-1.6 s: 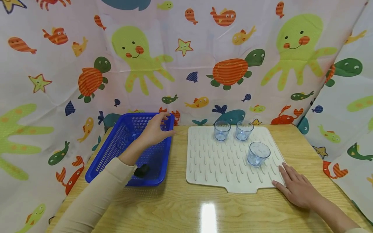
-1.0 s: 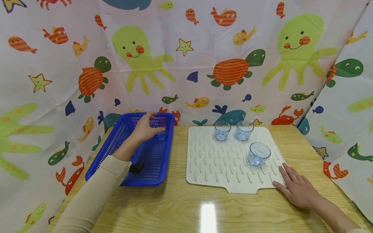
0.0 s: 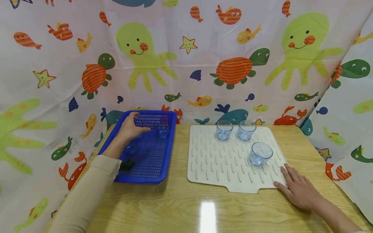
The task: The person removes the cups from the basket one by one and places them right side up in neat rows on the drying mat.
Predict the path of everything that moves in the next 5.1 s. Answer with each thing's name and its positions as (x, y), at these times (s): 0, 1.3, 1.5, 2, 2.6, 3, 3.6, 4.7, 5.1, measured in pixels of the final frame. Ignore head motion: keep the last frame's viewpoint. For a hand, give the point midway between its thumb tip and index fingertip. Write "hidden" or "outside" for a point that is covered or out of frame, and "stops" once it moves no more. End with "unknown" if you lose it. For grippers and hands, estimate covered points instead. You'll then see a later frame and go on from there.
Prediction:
clear blue plastic cup: (131, 146) (131, 146) (131, 146) (130, 146) (131, 146) (133, 147) (136, 141) (143, 132) (146, 132)
left hand: (146, 120) (131, 132) (130, 133) (131, 138) (132, 140) (136, 139) (140, 132) (148, 125) (152, 126)

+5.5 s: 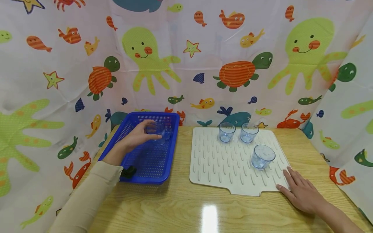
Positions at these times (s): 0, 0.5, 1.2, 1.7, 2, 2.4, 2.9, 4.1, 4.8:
clear blue plastic cup: (156, 133) (162, 134) (165, 130) (172, 131) (178, 130) (186, 129) (194, 129) (217, 137) (228, 146)
left hand: (160, 129) (168, 129) (170, 126) (176, 125) (183, 126) (190, 125) (199, 126) (221, 133) (232, 143)

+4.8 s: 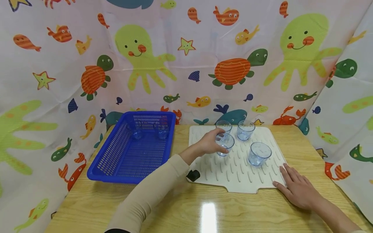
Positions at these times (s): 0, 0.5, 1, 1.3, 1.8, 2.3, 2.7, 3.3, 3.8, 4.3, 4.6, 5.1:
left hand: (228, 141) (230, 143) (229, 143) (228, 141) (223, 135) (208, 132) (185, 122) (165, 117) (157, 115) (157, 116) (157, 118) (160, 121)

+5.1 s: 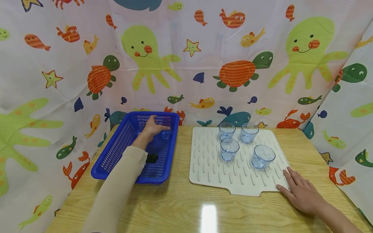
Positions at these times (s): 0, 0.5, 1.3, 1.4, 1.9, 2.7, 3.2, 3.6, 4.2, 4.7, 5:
clear blue plastic cup: (166, 132) (166, 132) (165, 132) (165, 132) (165, 131) (165, 126) (164, 124) (165, 124) (168, 125) (176, 126) (181, 125)
left hand: (164, 121) (166, 125) (165, 126) (166, 126) (166, 126) (168, 121) (168, 118) (168, 118) (171, 120) (179, 121) (183, 120)

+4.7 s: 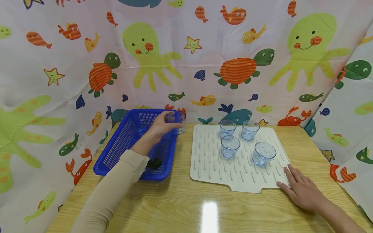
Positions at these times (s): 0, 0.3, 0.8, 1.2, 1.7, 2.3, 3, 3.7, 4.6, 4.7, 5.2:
clear blue plastic cup: (177, 123) (182, 122) (189, 120) (194, 120) (199, 121) (204, 120) (208, 125) (208, 128) (206, 129) stops
left hand: (179, 119) (183, 118) (191, 117) (197, 117) (202, 118) (207, 117) (210, 121) (210, 125) (207, 124) stops

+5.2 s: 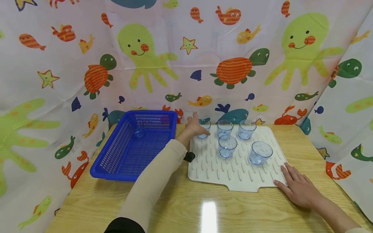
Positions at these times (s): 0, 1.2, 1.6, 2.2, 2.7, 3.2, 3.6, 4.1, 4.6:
left hand: (204, 122) (181, 114) (166, 113) (145, 115) (137, 115) (136, 118) (136, 120) (136, 123) (138, 123)

